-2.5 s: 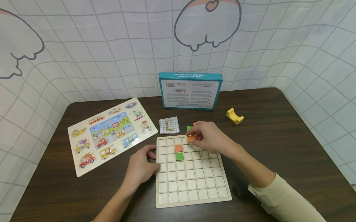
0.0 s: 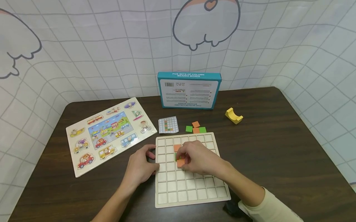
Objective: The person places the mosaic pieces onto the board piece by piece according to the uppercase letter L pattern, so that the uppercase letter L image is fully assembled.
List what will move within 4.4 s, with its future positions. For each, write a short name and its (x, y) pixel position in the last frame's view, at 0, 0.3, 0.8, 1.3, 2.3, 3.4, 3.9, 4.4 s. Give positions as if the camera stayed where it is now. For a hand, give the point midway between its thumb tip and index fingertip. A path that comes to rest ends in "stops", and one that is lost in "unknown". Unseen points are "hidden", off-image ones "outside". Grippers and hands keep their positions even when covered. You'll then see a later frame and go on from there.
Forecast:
right hand: (179, 162) (179, 163) (180, 163) (180, 163) (182, 159) (194, 133) (199, 127) (201, 128)

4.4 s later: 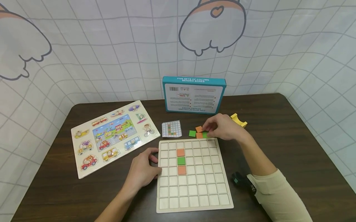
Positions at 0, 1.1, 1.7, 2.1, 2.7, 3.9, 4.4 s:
green square mosaic tile: (205, 134) (207, 132) (207, 132) (208, 131) (209, 130) (205, 135) (204, 143)
right hand: (204, 132) (207, 131) (206, 131) (206, 131) (207, 129) (204, 135) (203, 142)

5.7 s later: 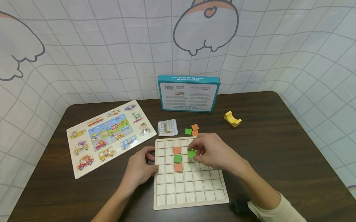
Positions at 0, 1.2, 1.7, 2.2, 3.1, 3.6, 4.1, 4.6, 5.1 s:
green square mosaic tile: (192, 154) (186, 163) (183, 169) (181, 174) (180, 178) stops
right hand: (190, 153) (185, 162) (183, 167) (180, 173) stops

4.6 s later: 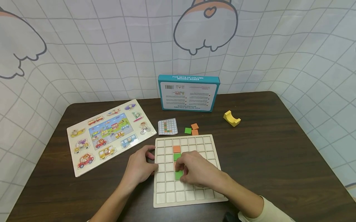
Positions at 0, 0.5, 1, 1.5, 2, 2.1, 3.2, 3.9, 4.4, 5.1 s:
right hand: (180, 173) (180, 171) (182, 166) (185, 159) (191, 145) (192, 141) (195, 125) stops

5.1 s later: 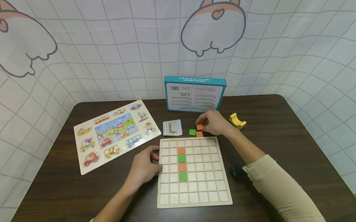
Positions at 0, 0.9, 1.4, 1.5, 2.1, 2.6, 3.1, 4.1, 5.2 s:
orange square mosaic tile: (200, 127) (200, 128) (197, 132) (197, 132) (194, 143) (194, 150) (191, 159) (189, 166) (186, 176)
right hand: (199, 126) (199, 126) (197, 131) (197, 132) (193, 142) (194, 149) (191, 157) (188, 164) (187, 173)

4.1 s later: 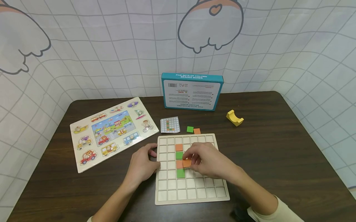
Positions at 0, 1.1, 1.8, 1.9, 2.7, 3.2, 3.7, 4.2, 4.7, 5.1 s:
orange square mosaic tile: (187, 163) (184, 173) (182, 182) stops
right hand: (186, 162) (184, 170) (183, 179) (183, 180) (183, 181) (182, 181) (182, 181) (181, 180) (184, 172) (188, 157)

